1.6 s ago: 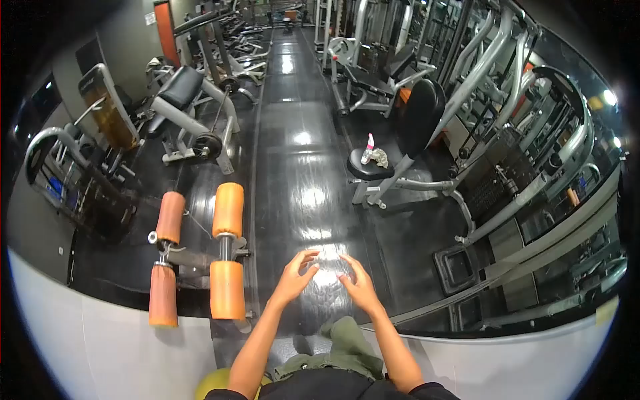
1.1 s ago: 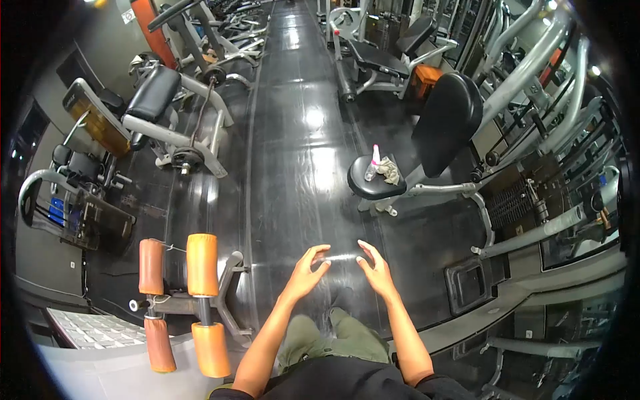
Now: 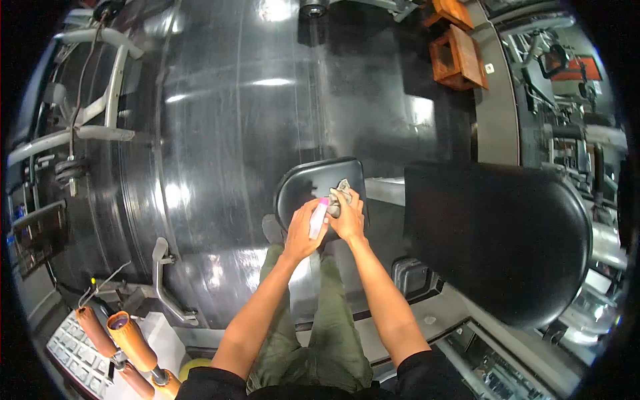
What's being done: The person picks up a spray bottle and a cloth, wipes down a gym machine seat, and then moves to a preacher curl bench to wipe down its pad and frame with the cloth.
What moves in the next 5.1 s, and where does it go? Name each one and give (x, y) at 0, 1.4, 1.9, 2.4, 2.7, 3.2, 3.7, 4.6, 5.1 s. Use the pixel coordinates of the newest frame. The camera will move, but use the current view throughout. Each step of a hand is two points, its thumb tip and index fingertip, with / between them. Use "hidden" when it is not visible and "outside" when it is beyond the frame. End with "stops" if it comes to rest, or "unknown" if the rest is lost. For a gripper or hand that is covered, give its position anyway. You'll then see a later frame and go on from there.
clear spray bottle with pink nozzle: (317, 220) (314, 241) stops
gray cleaning cloth: (339, 198) (337, 212) (301, 198) (295, 197) (310, 181) (332, 175) (336, 189) (341, 175) (357, 199)
left hand: (327, 220)/(321, 202) (289, 208)/(300, 207) (288, 208)/(298, 207) (288, 208)/(298, 208) (289, 208)/(299, 208) (287, 208)/(298, 209) (285, 208)/(295, 209) (282, 210)/(297, 218) (281, 210)/(297, 219)
right hand: (328, 216)/(333, 192) (337, 198)/(338, 186) (295, 196)/(291, 185) (276, 187)/(277, 176) (293, 167)/(300, 159) (325, 161)/(331, 154) (339, 181)/(342, 171) (338, 155)/(344, 151) (366, 187)/(370, 185)

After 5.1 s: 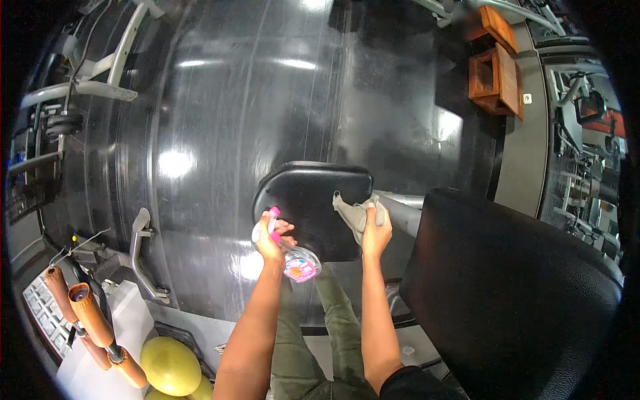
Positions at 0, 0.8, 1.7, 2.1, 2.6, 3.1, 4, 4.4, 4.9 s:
clear spray bottle with pink nozzle: (294, 256) (294, 256) (293, 261) (292, 260) (291, 261) (292, 262) (246, 277) (253, 248) (258, 247)
gray cleaning cloth: (358, 215) (350, 225) (346, 258) (346, 252) (322, 255) (324, 244) (311, 237) (314, 241) (307, 233)
left hand: (262, 212)/(280, 226) (261, 210)/(277, 218) (271, 207)/(286, 222) (269, 207)/(285, 222) (269, 207)/(284, 224) (271, 208)/(285, 224) (250, 250)/(253, 247) (270, 240)/(258, 241) (275, 240)/(262, 239)
right hand: (372, 204)/(377, 202) (366, 199)/(374, 192) (366, 250)/(370, 247) (368, 243)/(374, 238) (329, 259)/(344, 255) (317, 250)/(325, 241) (311, 239)/(315, 226) (321, 222)/(327, 208) (315, 214)/(309, 199)

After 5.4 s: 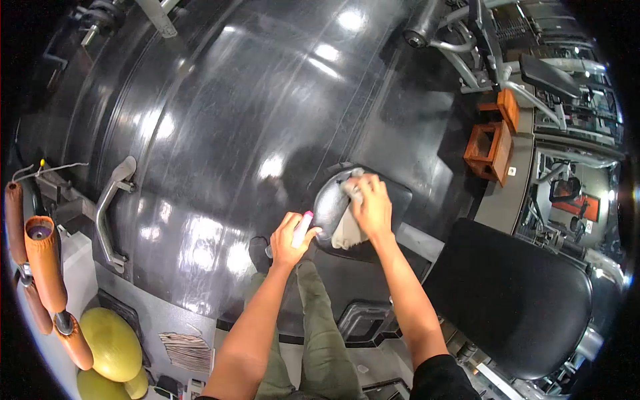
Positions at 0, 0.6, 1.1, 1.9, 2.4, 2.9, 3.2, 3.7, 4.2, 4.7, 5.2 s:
clear spray bottle with pink nozzle: (299, 233) (300, 239) (301, 242) (281, 280) (279, 280) (276, 279) (277, 277) (277, 271) (270, 250) (322, 255) (321, 256)
gray cleaning cloth: (349, 218) (344, 200) (337, 197) (312, 226) (340, 224) (335, 243) (330, 221) (341, 256) (306, 249) (316, 262) (315, 263)
left hand: (320, 229)/(303, 221) (320, 229)/(302, 225) (318, 229)/(302, 233) (284, 263)/(280, 270) (280, 260)/(278, 265) (281, 261)/(277, 268) (283, 259)/(279, 266) (288, 251)/(284, 256) (287, 230)/(279, 234) (341, 249)/(332, 250) (339, 245)/(330, 247)
right hand: (355, 200)/(353, 183) (333, 169)/(333, 160) (318, 177)/(319, 168) (313, 230)/(308, 221) (326, 251)/(321, 247) (344, 254)/(327, 250) (333, 227)/(325, 215) (341, 251)/(351, 249) (323, 254)/(319, 247) (334, 256)/(324, 250) (333, 252)/(327, 248)

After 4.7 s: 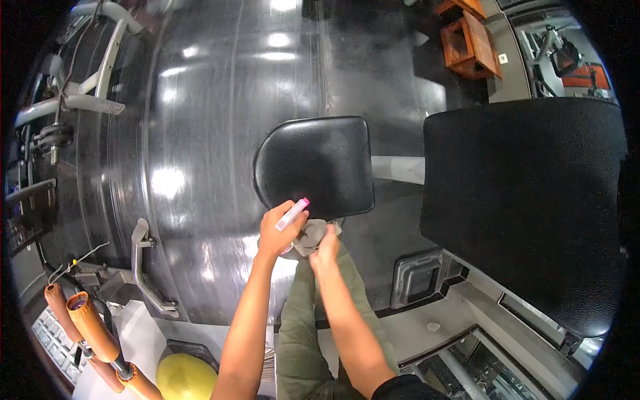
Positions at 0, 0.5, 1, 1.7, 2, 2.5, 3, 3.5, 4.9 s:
clear spray bottle with pink nozzle: (289, 228) (290, 229) (274, 253) (158, 393) (112, 398) hidden hidden hidden hidden
gray cleaning cloth: (313, 236) (307, 237) (364, 214) (209, 357) (100, 332) (27, 141) hidden hidden hidden
left hand: (306, 214)/(299, 219) (304, 211)/(298, 217) (285, 224)/(283, 225) (145, 382)/(123, 376) (87, 383)/(79, 375) unknown
right hand: (328, 223)/(317, 221) (318, 219)/(316, 218) (367, 203)/(371, 192) (210, 366)/(156, 320) (75, 324)/(47, 254) unknown

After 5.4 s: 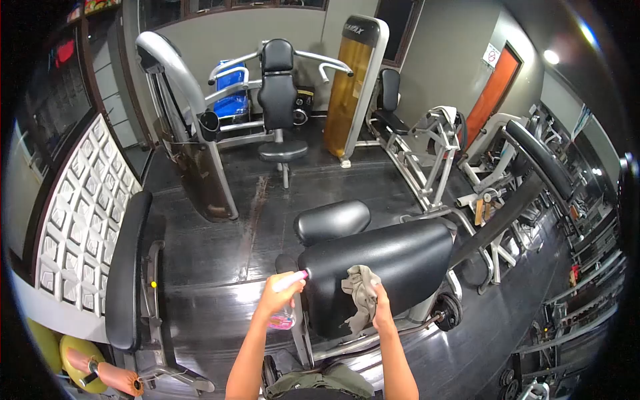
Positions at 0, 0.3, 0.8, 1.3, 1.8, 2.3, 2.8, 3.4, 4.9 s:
clear spray bottle with pink nozzle: (283, 307) (291, 303) (286, 303) (287, 304) (286, 305) (285, 303) (290, 302) (293, 303) (335, 300)
gray cleaning cloth: (361, 294) (348, 255) (324, 253) (307, 254) (321, 248) (341, 245) (346, 262) (338, 252) (378, 245)
left hand: (301, 283)/(304, 283) (311, 282)/(313, 283) (301, 287)/(302, 290) (299, 287)/(300, 292) (299, 286)/(301, 290) (299, 285)/(304, 284) (301, 279)/(305, 279) (296, 274)/(298, 268) (335, 265)/(334, 265)
right hand: (371, 281)/(357, 271) (353, 257)/(354, 243) (322, 258)/(315, 252) (302, 264)/(300, 255) (314, 254)/(314, 247) (341, 249)/(340, 241) (347, 271)/(345, 261) (341, 258)/(337, 251) (378, 250)/(374, 242)

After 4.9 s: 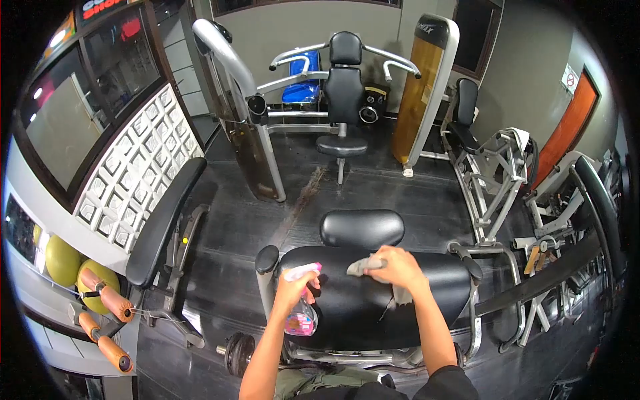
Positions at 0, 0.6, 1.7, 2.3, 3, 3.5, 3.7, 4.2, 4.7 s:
clear spray bottle with pink nozzle: (301, 308) (306, 311) (344, 307) (343, 307) (343, 307) (344, 306) (343, 307) (341, 307) (383, 318)
gray cleaning cloth: (372, 268) (376, 269) (385, 263) (432, 294) (396, 253) (418, 257) (404, 252) (422, 259) (430, 273)
left hand: (314, 273)/(318, 273) (317, 274)/(321, 272) (364, 268)/(367, 270) (367, 267)/(370, 274) (369, 266)/(368, 276) (370, 267)/(373, 276) (369, 265)/(366, 279) (364, 265)/(363, 271) (402, 275)/(401, 282)
right hand: (369, 273)/(370, 263) (379, 276)/(376, 266) (388, 272)/(389, 264) (437, 280)/(438, 277) (390, 254)/(399, 252) (418, 262)/(423, 256) (403, 256)/(408, 250) (422, 262)/(422, 255) (424, 277)/(425, 269)

